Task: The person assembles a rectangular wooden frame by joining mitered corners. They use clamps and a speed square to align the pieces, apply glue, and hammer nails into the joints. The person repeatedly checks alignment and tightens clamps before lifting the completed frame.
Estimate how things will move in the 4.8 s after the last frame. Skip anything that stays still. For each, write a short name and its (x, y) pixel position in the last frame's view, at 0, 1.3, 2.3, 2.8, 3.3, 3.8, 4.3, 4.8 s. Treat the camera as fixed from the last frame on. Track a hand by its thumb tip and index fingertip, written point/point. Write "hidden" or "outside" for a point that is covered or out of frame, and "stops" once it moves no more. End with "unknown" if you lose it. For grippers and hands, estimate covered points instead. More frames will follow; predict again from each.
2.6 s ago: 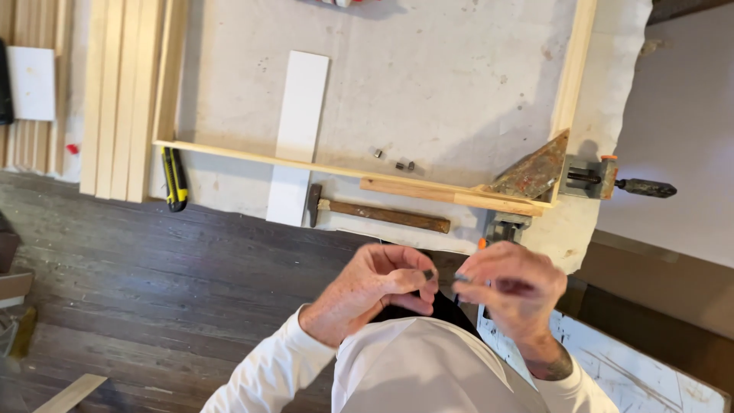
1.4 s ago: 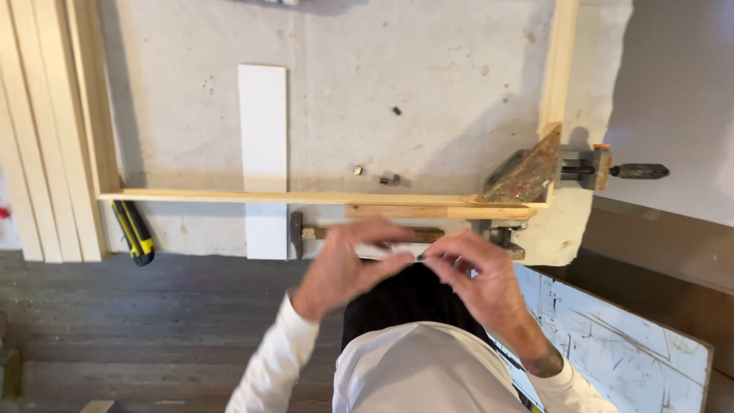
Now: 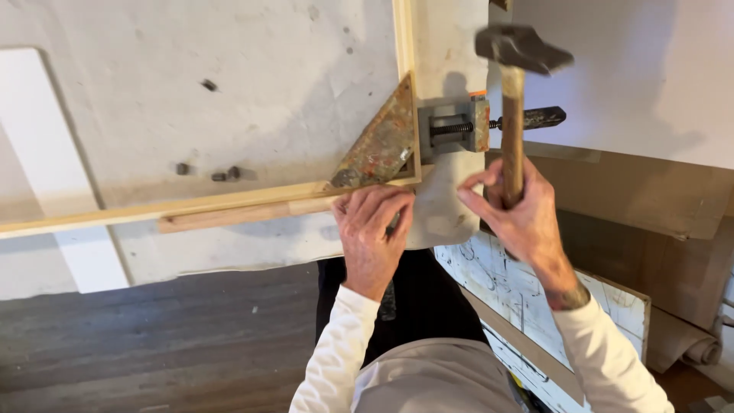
wooden-handled hammer: (513, 120) (420, 97) (527, 209) (466, 232) (491, 235) (471, 231) (566, 242) (503, 235)
left hand: (412, 196)/(415, 201) (407, 177)/(403, 169) (409, 186)/(404, 182) (407, 183)/(401, 174) (405, 184)/(397, 171) (407, 186)/(398, 169) (417, 204)/(396, 165) (417, 192)/(391, 145)
right hand: (460, 197)/(488, 180) (420, 173)/(440, 158) (530, 276)/(531, 238) (498, 286)/(494, 248) (515, 292)/(516, 253) (502, 283)/(495, 248) (569, 310)/(566, 266) (523, 286)/(518, 273)

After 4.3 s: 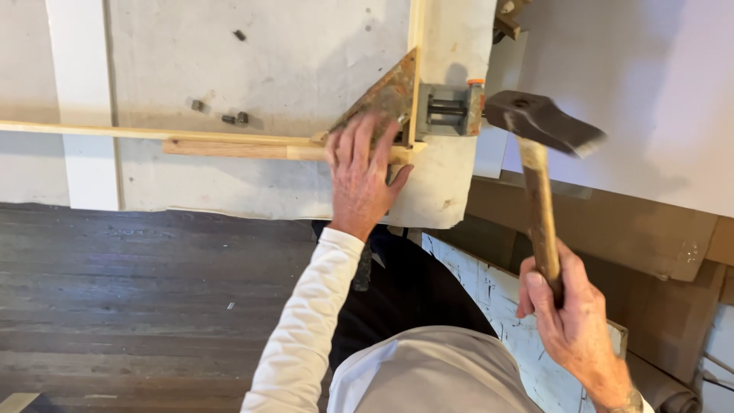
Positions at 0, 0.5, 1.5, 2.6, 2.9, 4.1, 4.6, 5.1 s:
wooden-handled hammer: (537, 195) (482, 193) (504, 192) (527, 202) (532, 209) (465, 188) (552, 220) (462, 187)
left hand: (408, 171)/(394, 122) (410, 165)/(392, 100) stops
right hand: (536, 275)/(538, 236) (496, 258)/(494, 248) (508, 262)/(501, 252) (512, 271)/(505, 254) (520, 275)/(512, 260) (485, 247)/(484, 240) (521, 268)/(513, 256) (488, 247)/(490, 249)

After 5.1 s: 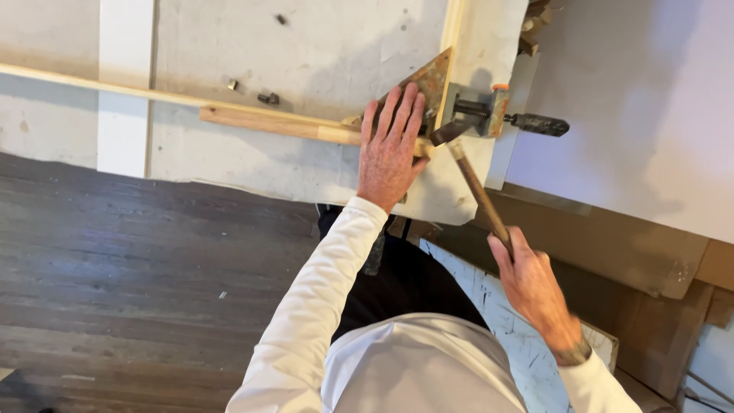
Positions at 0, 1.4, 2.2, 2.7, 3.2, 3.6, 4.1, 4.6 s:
wooden-handled hammer: (475, 186) (246, 162) stops
black clamp screw handle: (540, 125) (540, 125) (529, 135) (528, 138) (526, 132) (543, 134) (546, 136) (538, 133)
left hand: (421, 164)/(421, 96) (356, 255)/(352, 251) (391, 243)/(384, 257) (393, 247)/(380, 257) (394, 238)/(371, 258) (381, 256)/(368, 256) (376, 251)/(388, 262) (377, 263)/(373, 261)
right hand: (496, 243)/(497, 246) (511, 119)/(530, 70) (519, 147)/(529, 148) (524, 142)/(530, 135) (516, 142)/(534, 138) (551, 114)/(541, 149) (547, 149)/(552, 131) (548, 126)/(539, 136)

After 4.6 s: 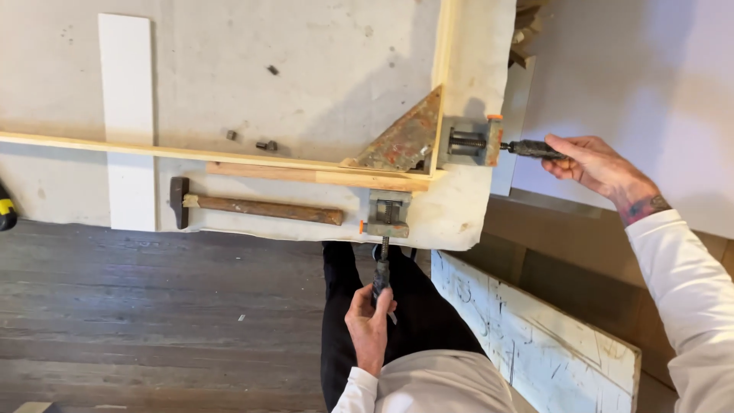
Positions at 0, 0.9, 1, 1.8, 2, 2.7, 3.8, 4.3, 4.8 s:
rectangular wooden frame: (197, 155) (197, 155) (197, 155) (197, 155) (197, 155) (197, 155) (185, 148) outside hidden
paint-stained triangular square: (407, 140) (407, 140) (407, 140) (407, 140) (415, 130) (335, 70) (323, 82) stops
left hand: (386, 290)/(381, 288) (379, 289)/(383, 282) (371, 286)/(392, 304) (406, 209)/(379, 182) (426, 166)/(397, 115) (345, 99)/(317, 37) (350, 172)/(362, 141) unknown
right hand: (546, 141)/(539, 150) (549, 141)/(539, 147) (551, 153)/(542, 142) (556, 154)/(555, 140) (565, 141)/(563, 127) (570, 129)/(571, 123) (478, 23)/(483, 10) outside unknown

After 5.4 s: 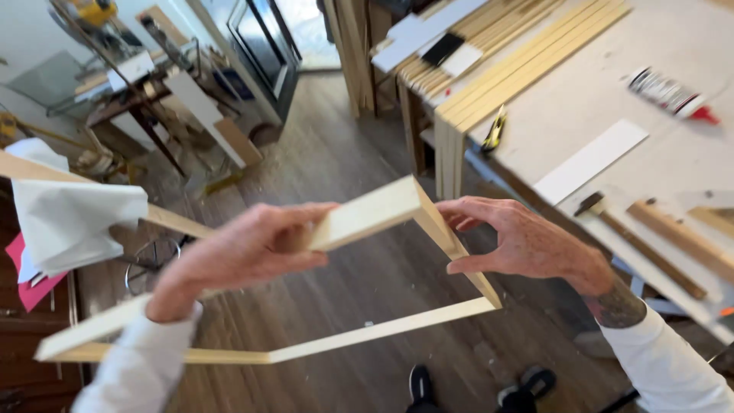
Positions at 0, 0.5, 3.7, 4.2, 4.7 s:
rectangular wooden frame: (327, 232) (319, 313) hidden hidden hidden
left hand: (324, 265)/(345, 213) (301, 328)/(312, 276) unknown
right hand: (451, 274)/(429, 212) (345, 298)/(342, 257) unknown

